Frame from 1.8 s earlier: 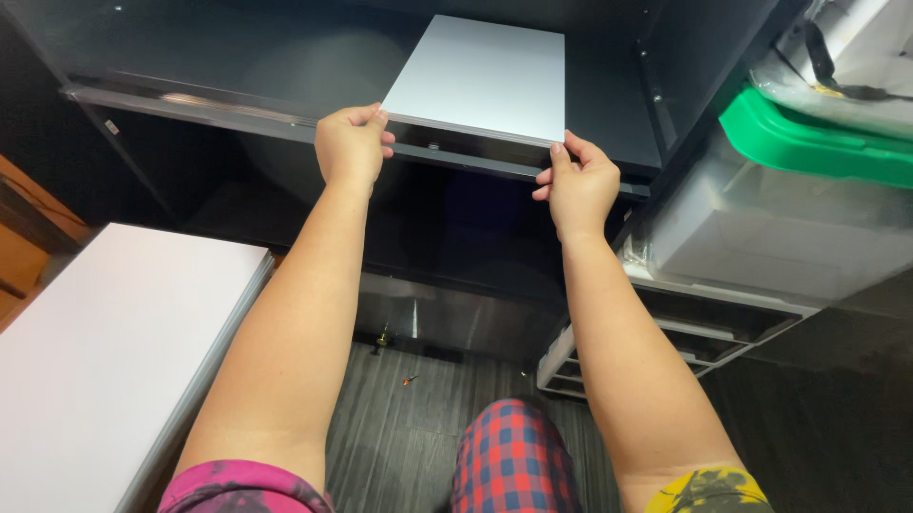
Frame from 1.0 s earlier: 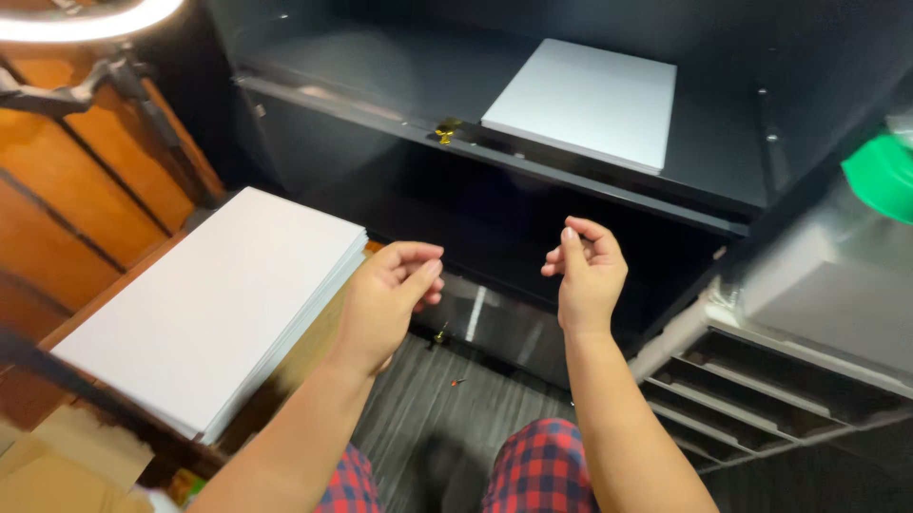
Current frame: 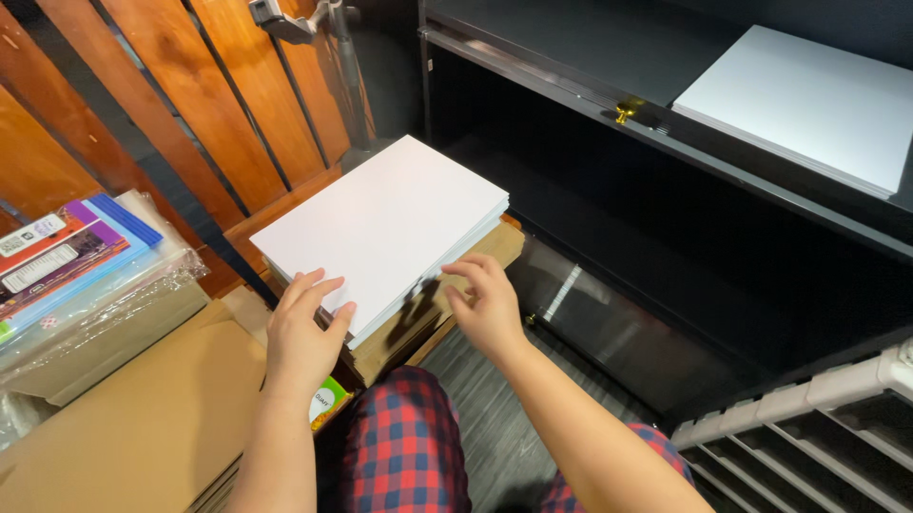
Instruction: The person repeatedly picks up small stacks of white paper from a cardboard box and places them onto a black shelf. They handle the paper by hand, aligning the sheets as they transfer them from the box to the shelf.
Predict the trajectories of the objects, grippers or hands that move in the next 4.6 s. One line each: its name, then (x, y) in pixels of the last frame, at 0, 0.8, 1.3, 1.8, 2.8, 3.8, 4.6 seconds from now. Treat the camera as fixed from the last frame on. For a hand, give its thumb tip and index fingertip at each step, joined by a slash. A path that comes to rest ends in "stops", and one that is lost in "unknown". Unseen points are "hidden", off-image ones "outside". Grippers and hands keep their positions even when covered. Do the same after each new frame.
left hand: (351, 306)/(341, 284) (349, 298)/(338, 290) (349, 298)/(338, 291) (349, 298)/(337, 292) (278, 241)/(255, 229) (286, 260)/(263, 257) (321, 312)/(301, 295)
right hand: (447, 289)/(443, 270) (411, 314)/(402, 272) (411, 314)/(402, 274) (410, 314)/(402, 274) (419, 298)/(436, 268) (423, 280)/(450, 256) (467, 251)/(478, 230)

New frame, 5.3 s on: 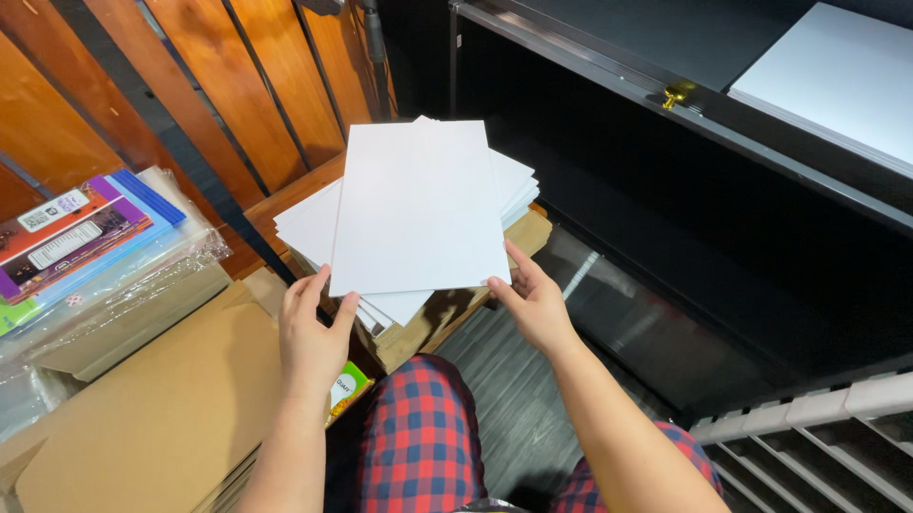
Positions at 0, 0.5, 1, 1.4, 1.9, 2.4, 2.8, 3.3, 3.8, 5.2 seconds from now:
thin white paper stack: (419, 204) (419, 202) (419, 200) (421, 186) (543, 101) (832, 58) (893, 104) outside outside outside
left hand: (354, 294)/(325, 271) (351, 295)/(329, 274) (347, 293)/(326, 275) (347, 290)/(316, 262) (441, 214)/(410, 173) (666, 120)/(641, 90) (726, 125)/(703, 103) (731, 130)/(713, 102) (732, 126)/(731, 102) (755, 99)/(755, 92)
right hand: (492, 282)/(510, 242) (493, 276)/(505, 244) (497, 266)/(500, 242) (511, 256)/(505, 226) (648, 205)/(646, 165) (897, 197)/outside outside outside outside outside

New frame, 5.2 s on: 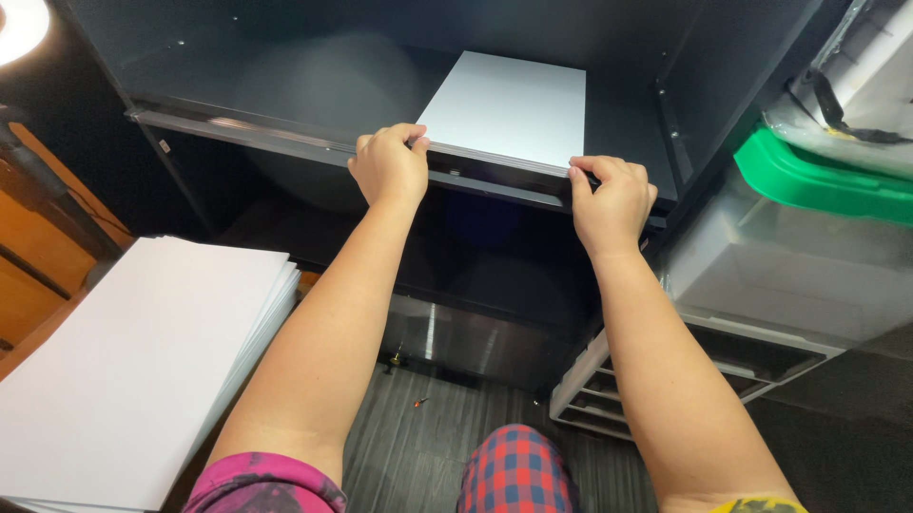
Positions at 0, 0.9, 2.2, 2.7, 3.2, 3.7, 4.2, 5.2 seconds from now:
thin white paper stack: (511, 105) (513, 104) (429, 133) stops
left hand: (423, 144)/(422, 137) (421, 145)/(422, 138) (84, 474)/(58, 459) (83, 479)/(58, 468) (85, 480)/(60, 468) (79, 480)/(56, 469) (76, 480)/(57, 468) outside
right hand: (572, 171)/(573, 166) (573, 176)/(576, 167) (241, 385)/(234, 371) (179, 465)/(169, 424) (203, 459)/(176, 427) (203, 462)/(177, 428) (201, 464)/(179, 426) (175, 491)/(209, 406)

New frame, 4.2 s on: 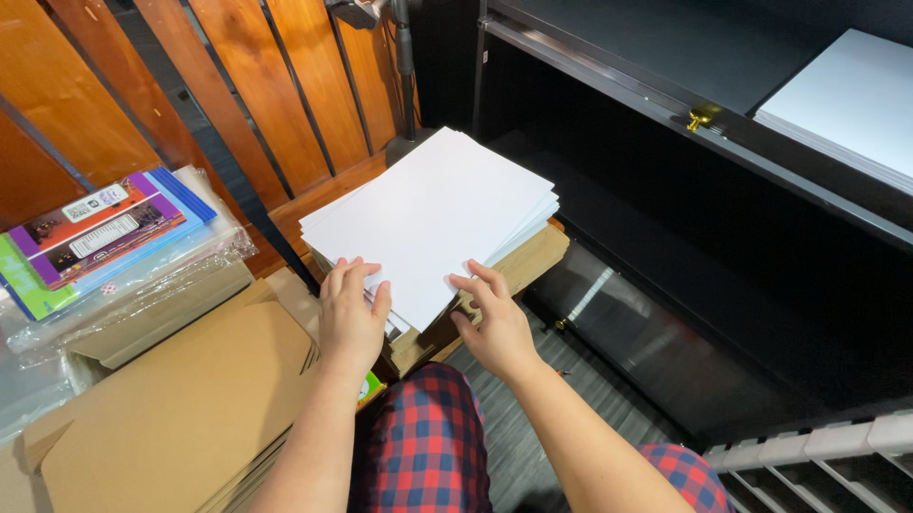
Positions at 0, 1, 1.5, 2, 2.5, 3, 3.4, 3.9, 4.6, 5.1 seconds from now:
thin white paper stack: (428, 219) (427, 220) (431, 216) (435, 208) (431, 208) (431, 208) (432, 205) (444, 177) (749, 80) (890, 117)
left hand: (385, 285)/(376, 271) (338, 253)/(303, 238) (356, 279)/(314, 261) (364, 285)/(341, 279) (358, 283)/(340, 266) (360, 285)/(340, 267) (360, 282)/(340, 268) (365, 272)/(341, 248) (610, 142)/(591, 116) (750, 148)/(717, 116)
right hand: (456, 319)/(454, 284) (440, 328)/(474, 280) (468, 312)/(500, 266) (499, 277)/(515, 247) (503, 272)/(513, 242) (504, 272)/(515, 249) (507, 271)/(515, 249) (533, 258)/(541, 230) (849, 206)/(873, 174) outside

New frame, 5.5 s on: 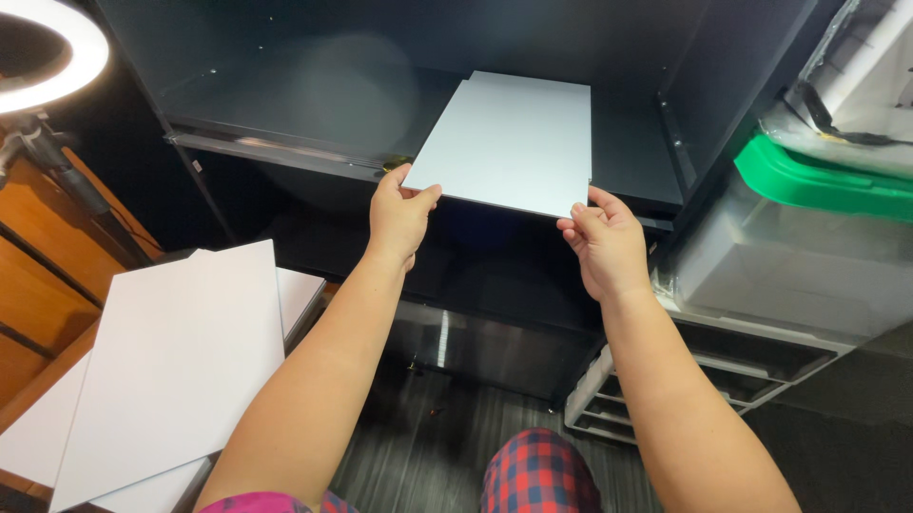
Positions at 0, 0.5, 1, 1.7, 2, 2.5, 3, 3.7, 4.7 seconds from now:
thin white paper stack: (511, 143) (511, 141) (516, 132) (520, 120) stops
left hand: (437, 188)/(407, 168) (417, 195)/(403, 171) (430, 176)/(424, 158) (444, 161)/(436, 148) (439, 158)/(436, 145) (435, 156)/(436, 146) stops
right hand: (576, 205)/(587, 190) (579, 223)/(592, 197) (587, 201)/(587, 188) (584, 180)/(584, 169) (585, 179)/(585, 167) (585, 179)/(586, 168) (589, 178)/(588, 168) (592, 179)/(593, 168) (585, 187)/(588, 174)

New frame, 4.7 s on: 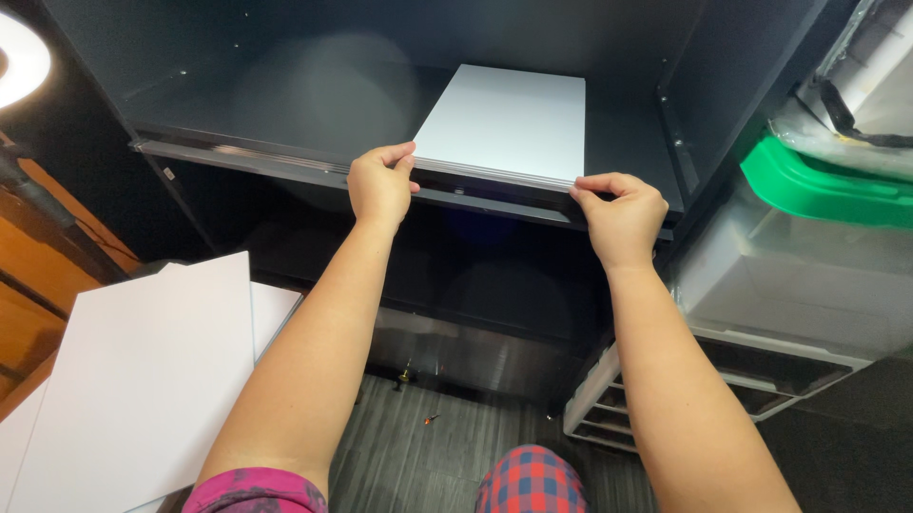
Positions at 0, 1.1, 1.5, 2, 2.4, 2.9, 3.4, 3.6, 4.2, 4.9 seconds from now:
left hand: (408, 160)/(411, 148) (415, 188)/(408, 162) (200, 351)/(192, 329) outside outside outside outside outside outside outside
right hand: (576, 192)/(579, 178) (576, 186)/(587, 175) (472, 232)/(478, 224) (305, 355)/(306, 337) (237, 435)/(272, 375) (224, 448)/(254, 390) (224, 448)/(253, 393) (224, 446)/(252, 393) (244, 411)/(262, 374) (246, 406)/(249, 367)

